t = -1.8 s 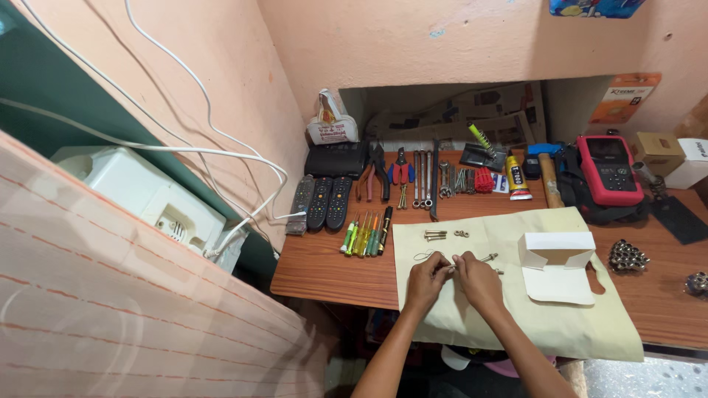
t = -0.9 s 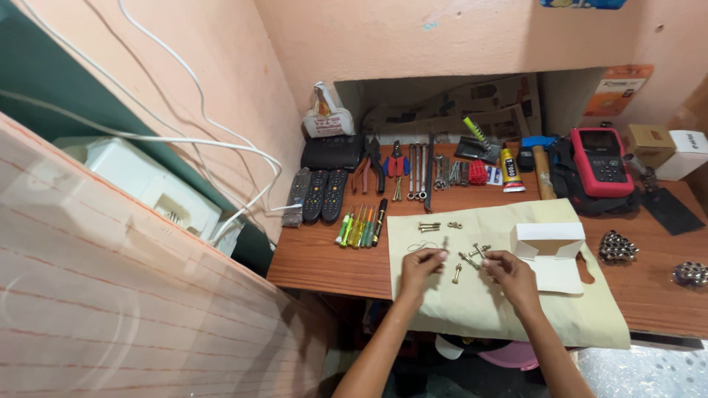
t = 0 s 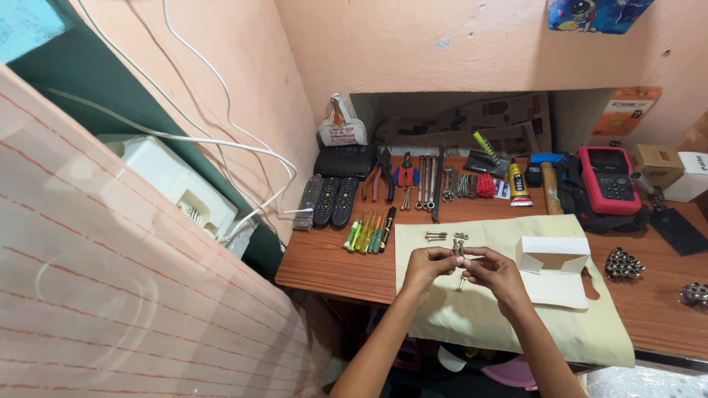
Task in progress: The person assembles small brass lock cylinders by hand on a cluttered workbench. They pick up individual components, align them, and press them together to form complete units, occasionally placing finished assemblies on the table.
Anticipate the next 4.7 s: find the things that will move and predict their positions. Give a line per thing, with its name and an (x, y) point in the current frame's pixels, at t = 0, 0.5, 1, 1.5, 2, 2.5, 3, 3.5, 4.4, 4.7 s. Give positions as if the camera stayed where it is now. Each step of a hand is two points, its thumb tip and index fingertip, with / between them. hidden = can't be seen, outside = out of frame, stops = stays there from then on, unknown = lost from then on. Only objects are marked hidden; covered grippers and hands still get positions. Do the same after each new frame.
left hand: (460, 260)/(458, 257) (462, 259)/(460, 256) (463, 255)/(462, 256) (452, 260)/(452, 259) (453, 254)/(455, 252) (452, 254)/(452, 250) (450, 255)/(450, 251) (455, 258)/(453, 253) (454, 246)/(459, 237) (449, 241)/(454, 242)
right hand: (466, 263)/(463, 252) (468, 260)/(465, 247) (469, 259)/(465, 246) (483, 265)/(480, 260) (466, 252)/(462, 238) (464, 250)/(459, 237) (459, 250)/(454, 238) (458, 253)/(456, 241) (467, 249)/(464, 243) (469, 250)/(464, 244)

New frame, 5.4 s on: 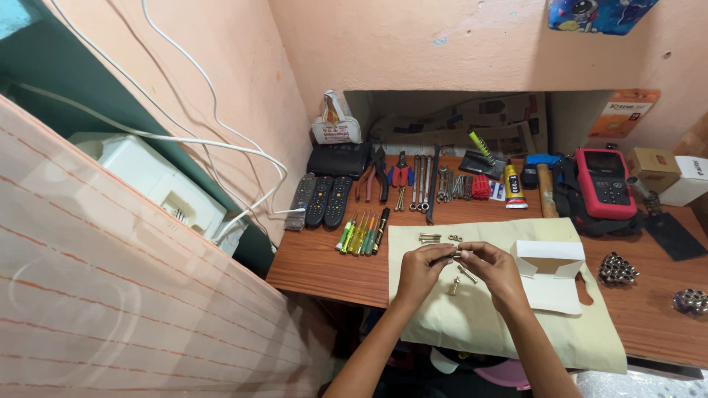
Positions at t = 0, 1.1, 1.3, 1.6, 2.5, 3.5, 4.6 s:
bunch of brass bolts: (456, 253) (478, 265) (474, 262) (466, 255) (462, 256) (472, 256) (483, 254)
brass bolt: (455, 285) (447, 250) (440, 238) hidden hidden hidden hidden
left hand: (450, 259)/(454, 247) (447, 257)/(446, 239) (445, 239)/(446, 232) (462, 250)/(462, 240) (459, 252)/(458, 246) (454, 246)/(461, 245) (459, 245)/(463, 244)
right hand: (465, 254)/(461, 248) (486, 270)/(483, 261) (481, 267)/(478, 258) (473, 264)/(470, 254) (467, 260)/(464, 247) (483, 264)/(482, 252) (494, 263)/(495, 251)

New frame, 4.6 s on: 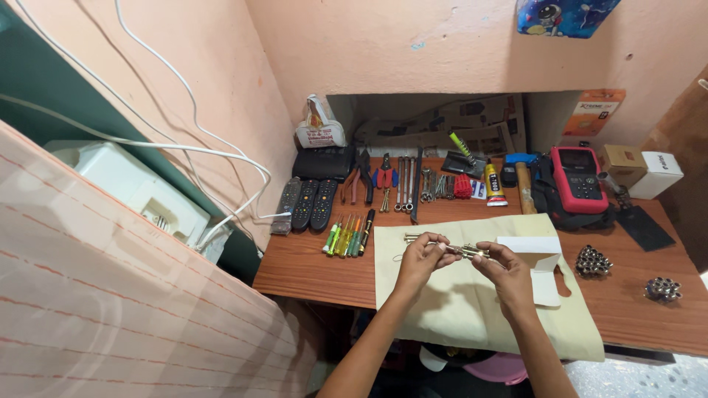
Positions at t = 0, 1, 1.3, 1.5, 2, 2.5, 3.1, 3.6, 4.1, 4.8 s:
bunch of brass bolts: (466, 251) (459, 252) (452, 249) (438, 243) (420, 230) (431, 235) (421, 256) (423, 256) (407, 256) (368, 228)
left hand: (442, 243)/(446, 242) (453, 251)/(449, 248) (445, 250)/(442, 244) (444, 257)/(437, 237) (422, 234)/(424, 224) (425, 235)/(428, 230) (418, 258)/(420, 250) (418, 256)/(419, 252) (404, 256)/(405, 253) (361, 231)/(363, 227)
right hand: (477, 260)/(478, 247) (460, 260)/(460, 247) (455, 253)/(453, 243) (453, 248)/(449, 238) (433, 233)/(428, 226) (436, 238)/(433, 232) (428, 258)/(425, 255) (428, 260)/(424, 256) (412, 259)/(409, 255) (368, 231)/(369, 226)

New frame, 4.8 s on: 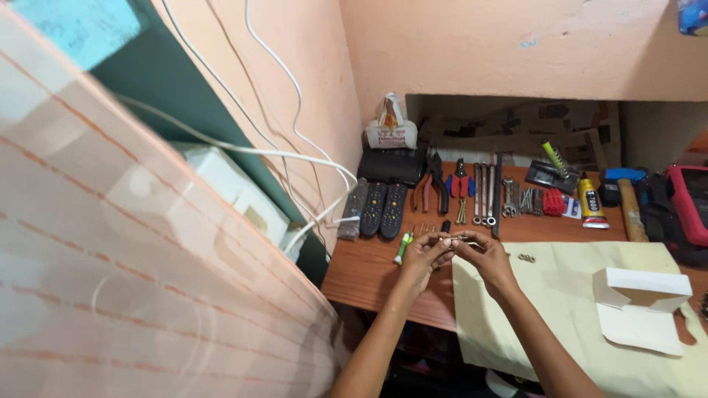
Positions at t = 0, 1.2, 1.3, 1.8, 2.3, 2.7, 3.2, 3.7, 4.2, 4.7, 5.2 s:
bunch of brass bolts: (454, 239) (388, 151) (385, 148) (382, 149) (382, 149) (383, 150) (406, 158) (453, 196) (504, 229) (552, 219) (613, 254)
yellow rubber band: hidden hidden hidden hidden hidden (399, 119) (436, 158) (485, 202) (500, 226) (548, 237) (620, 277)
left hand: (445, 242)/(446, 238) (380, 152)/(379, 151) (377, 151)/(377, 150) (374, 149)/(376, 149) (374, 149)/(375, 150) (375, 151)/(376, 152) (396, 158)/(396, 157) (443, 194)/(444, 192) (493, 223)/(497, 221) (532, 212)/(534, 211) (613, 242)/(621, 237)
right hand: (455, 243)/(454, 237) (412, 141)/(412, 140) (408, 135)/(409, 135) (393, 129)/(400, 130) (394, 117)/(401, 119) (396, 118)/(400, 117) (442, 150)/(444, 146) (479, 190)/(479, 192) (493, 236)/(503, 217) (547, 253)/(548, 239) (628, 252)/(582, 277)

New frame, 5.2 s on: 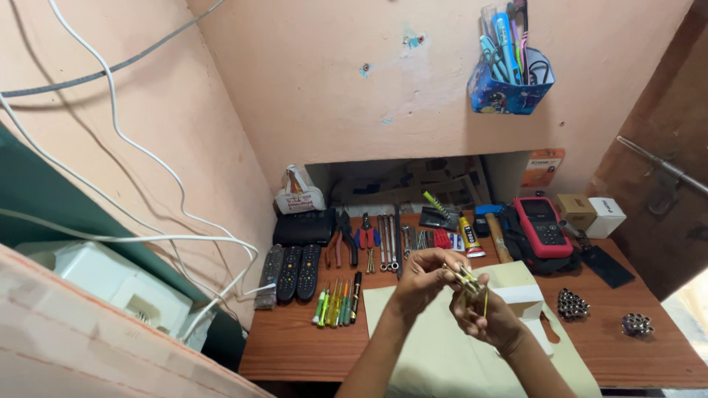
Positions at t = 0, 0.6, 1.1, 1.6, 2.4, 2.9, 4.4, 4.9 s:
bunch of brass bolts: (466, 281) (468, 301) (451, 282) (451, 278) (456, 286) (461, 290) (411, 297) (422, 303)
yellow rubber band: (482, 298) (469, 302) (453, 281) (453, 276) (457, 286) (461, 291) (411, 297) (422, 303)
left hand: (452, 272)/(457, 268) (458, 298)/(467, 290) (440, 295)/(442, 281) (441, 288)/(438, 273) (453, 290)/(447, 273) (456, 295)/(452, 280) (398, 290)/(402, 282) (415, 301)/(411, 298)
right hand: (484, 276)/(458, 303) (471, 276)/(449, 289) (452, 281)/(440, 279) (459, 282)/(448, 269) (462, 292)/(455, 269) (471, 294)/(459, 278) (424, 299)/(414, 289) (434, 301)/(427, 298)

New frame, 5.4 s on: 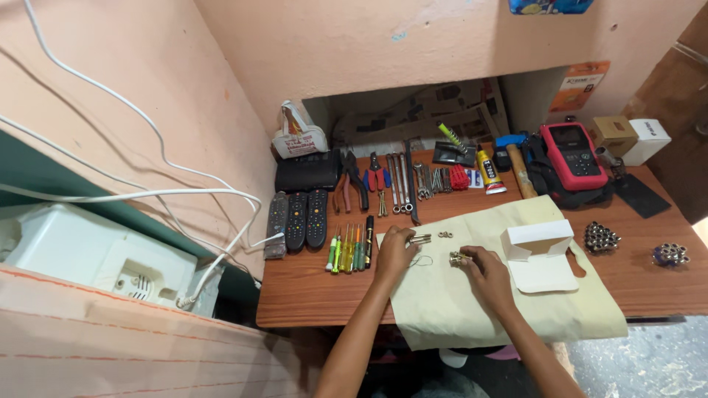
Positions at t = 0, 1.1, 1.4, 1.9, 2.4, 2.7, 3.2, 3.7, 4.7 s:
bunch of small metal nuts: (445, 234) (445, 234) (445, 234) (445, 226) (447, 221) (431, 229) (425, 237) stops
right hand: (466, 260)/(464, 250) (468, 258)/(471, 244) (460, 239)/(457, 225) (446, 237)/(447, 231) (452, 213)/(447, 218) (436, 231)/(433, 227) (431, 238)/(427, 230) stops

